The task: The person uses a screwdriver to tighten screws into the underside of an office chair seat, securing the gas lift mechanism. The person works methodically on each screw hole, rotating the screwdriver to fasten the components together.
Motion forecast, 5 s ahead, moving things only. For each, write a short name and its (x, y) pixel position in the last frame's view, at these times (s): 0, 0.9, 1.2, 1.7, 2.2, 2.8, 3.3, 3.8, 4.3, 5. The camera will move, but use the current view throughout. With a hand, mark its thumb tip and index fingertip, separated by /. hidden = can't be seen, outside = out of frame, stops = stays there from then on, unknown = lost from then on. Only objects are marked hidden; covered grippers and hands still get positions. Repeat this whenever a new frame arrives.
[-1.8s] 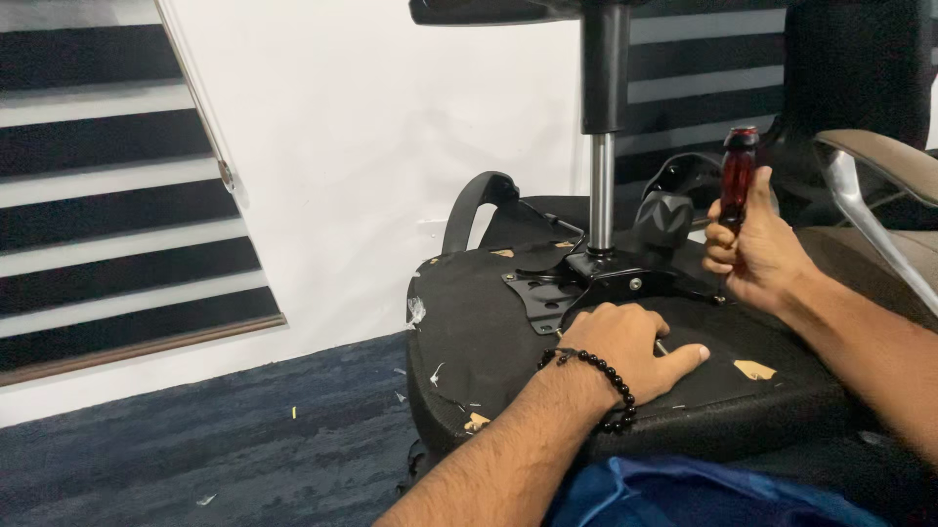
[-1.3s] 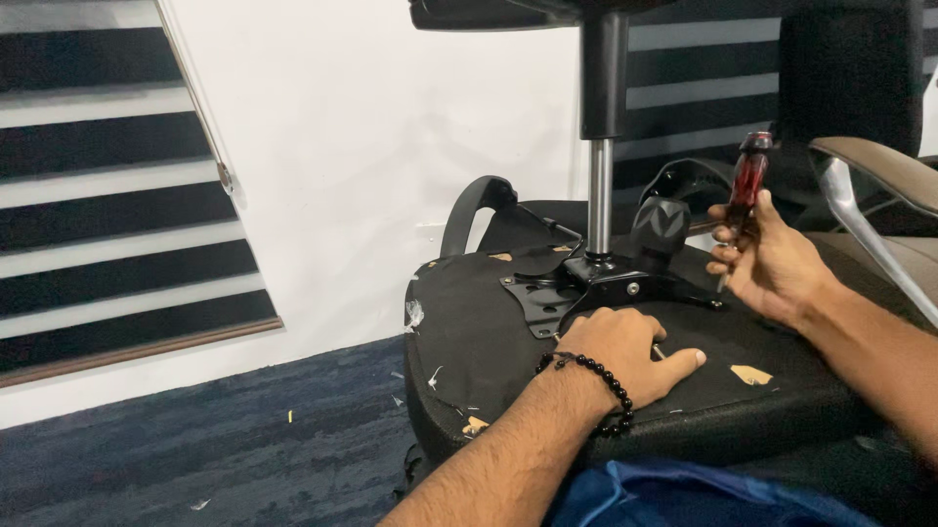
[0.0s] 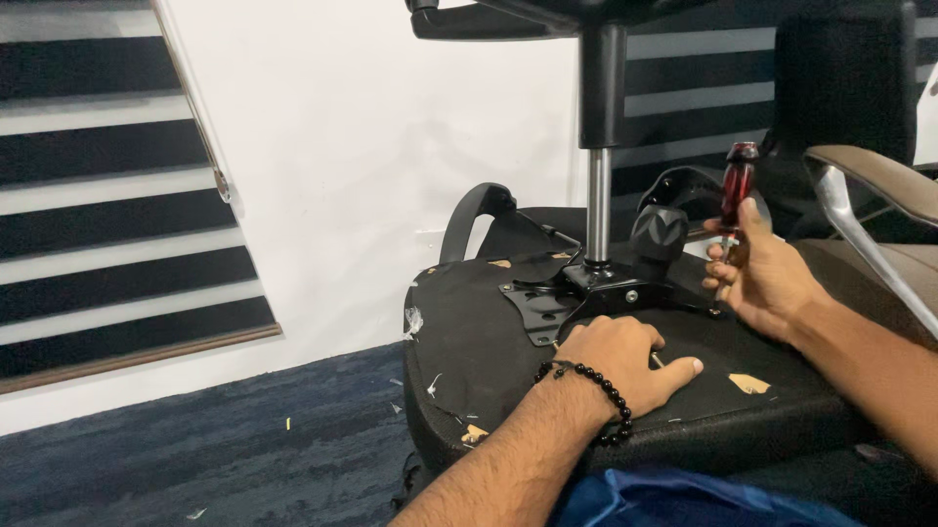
red-handled screwdriver: (730, 224) (734, 225) (737, 226) (744, 225) (751, 224) (743, 222) (738, 224) (734, 223) (732, 224) (717, 224)
right hand: (746, 199)/(709, 228) (722, 238)/(751, 228) (744, 233)/(723, 237) (755, 223)/(744, 228) (748, 223)/(744, 234) (745, 223)/(732, 233) (734, 229)/(747, 228) (716, 246)/(726, 237) (731, 251)/(720, 257) (721, 266)/(711, 267)

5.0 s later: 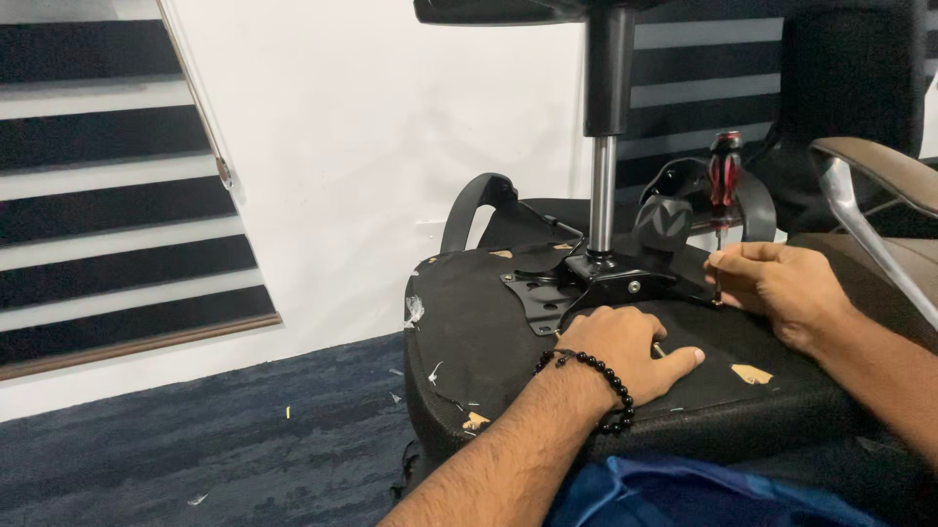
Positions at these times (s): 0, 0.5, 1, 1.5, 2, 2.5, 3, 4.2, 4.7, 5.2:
red-handled screwdriver: (721, 215) (755, 217) (745, 216) (740, 216) (741, 215) (744, 216) (746, 216) (733, 216) (748, 216) (753, 216)
right hand: (725, 258)/(715, 259) (731, 254)/(726, 256) (725, 250)/(714, 261) (732, 252)/(727, 256) (732, 250)/(723, 256) (726, 248)/(720, 256) (734, 248)/(726, 255) (726, 250)/(717, 256) (729, 249)/(719, 253) (732, 249)/(731, 244)

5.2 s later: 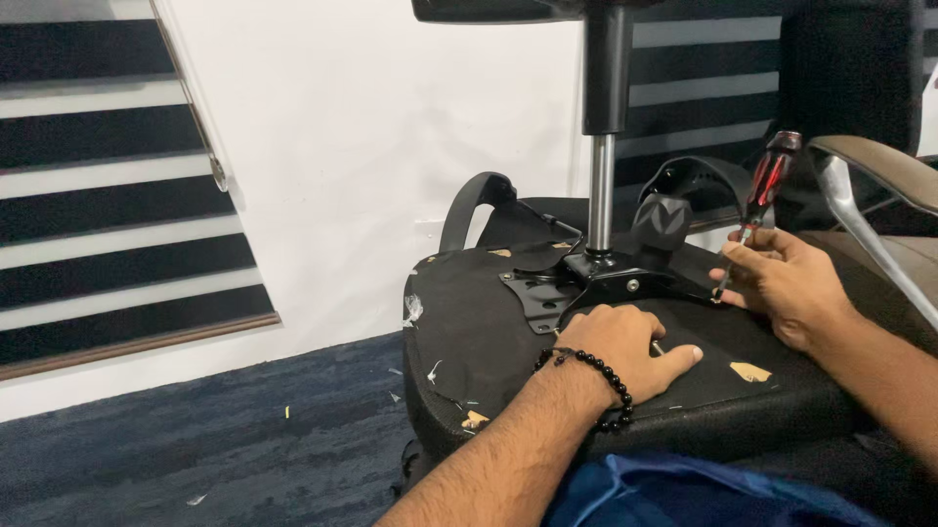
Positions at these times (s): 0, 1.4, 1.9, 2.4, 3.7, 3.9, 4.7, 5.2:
right hand: (732, 247)/(732, 242) (736, 245)/(728, 250) (727, 248)/(722, 255) (722, 250)/(721, 248) (731, 244)/(732, 251) (729, 246)/(728, 250) (740, 243)/(735, 253) (725, 250)/(712, 253)

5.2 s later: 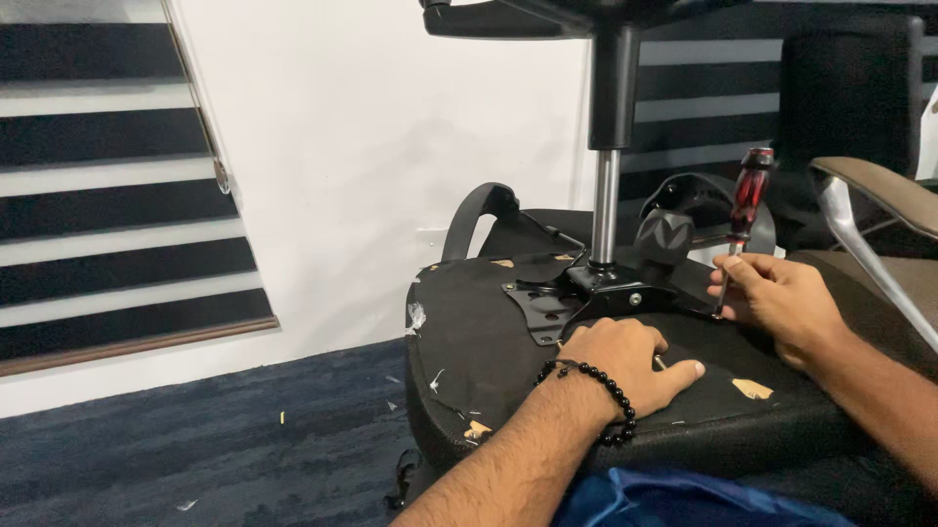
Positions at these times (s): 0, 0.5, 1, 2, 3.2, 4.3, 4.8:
black office chair: (616, 315) (616, 315) (616, 315) (616, 315) (615, 312) (631, 316) (644, 316)
left hand: (701, 373)/(658, 360) (700, 372)/(658, 359) (697, 371)/(654, 354) (698, 368)/(655, 356) (699, 372)/(657, 356) (718, 373)/(667, 356) (728, 370)/(678, 356)

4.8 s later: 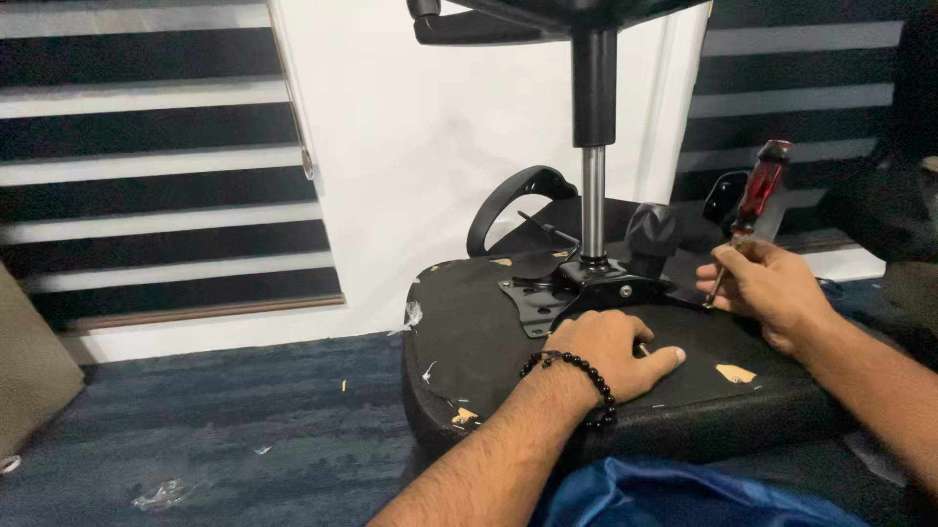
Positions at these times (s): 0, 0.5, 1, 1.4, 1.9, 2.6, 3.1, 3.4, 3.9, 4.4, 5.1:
left hand: (680, 361)/(644, 347) (689, 359)/(648, 342) (692, 361)/(651, 347) (688, 362)/(646, 345) (690, 365)/(645, 348) (691, 363)/(647, 346) (698, 364)/(653, 354) (700, 361)/(653, 348) (705, 358)/(652, 349) (705, 359)/(654, 348) (701, 349)/(651, 353)
right hand: (722, 249)/(717, 256) (721, 247)/(713, 255) (723, 248)/(716, 256) (724, 250)/(715, 259) (723, 255)/(717, 263) (719, 269)/(718, 258) stops

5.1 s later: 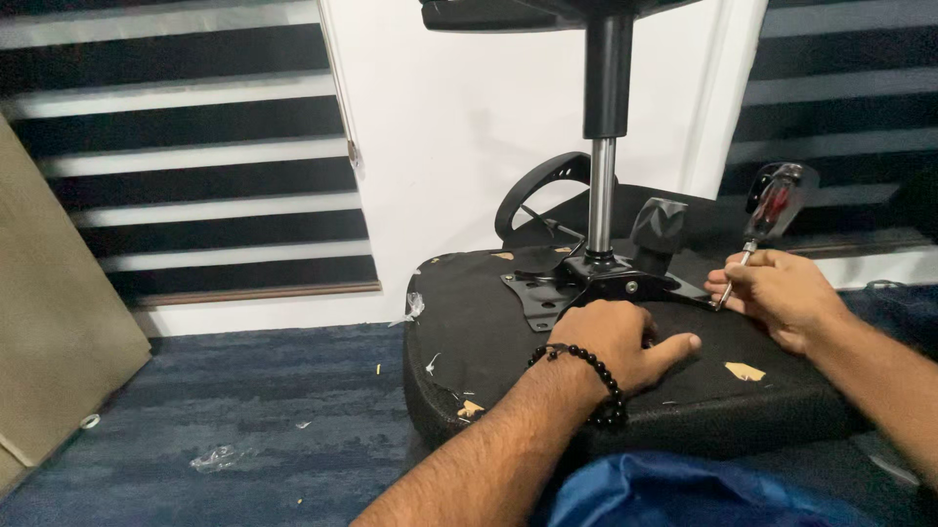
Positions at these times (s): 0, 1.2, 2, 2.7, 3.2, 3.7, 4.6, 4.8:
red-handled screwdriver: (755, 236) (773, 230) (798, 228) (781, 237) (781, 238) (787, 220) (755, 255) (760, 252)
black office chair: (611, 302) (633, 310) (635, 304) (640, 302) (627, 304) (626, 301) (596, 300) (595, 298)
left hand: (694, 348)/(646, 350) (485, 286)/(439, 294) (472, 290)/(409, 288) (470, 285)/(412, 299) (457, 310)/(419, 343) (455, 300)/(441, 340) (427, 283)/(431, 307) (424, 277)/(426, 303)
right hand: (731, 266)/(725, 268) (747, 265)/(742, 262) (767, 258)/(767, 249) (760, 264)/(753, 261) (760, 272)/(740, 268) (766, 232)/(784, 264) (734, 266)/(740, 295) (745, 261)/(746, 292)

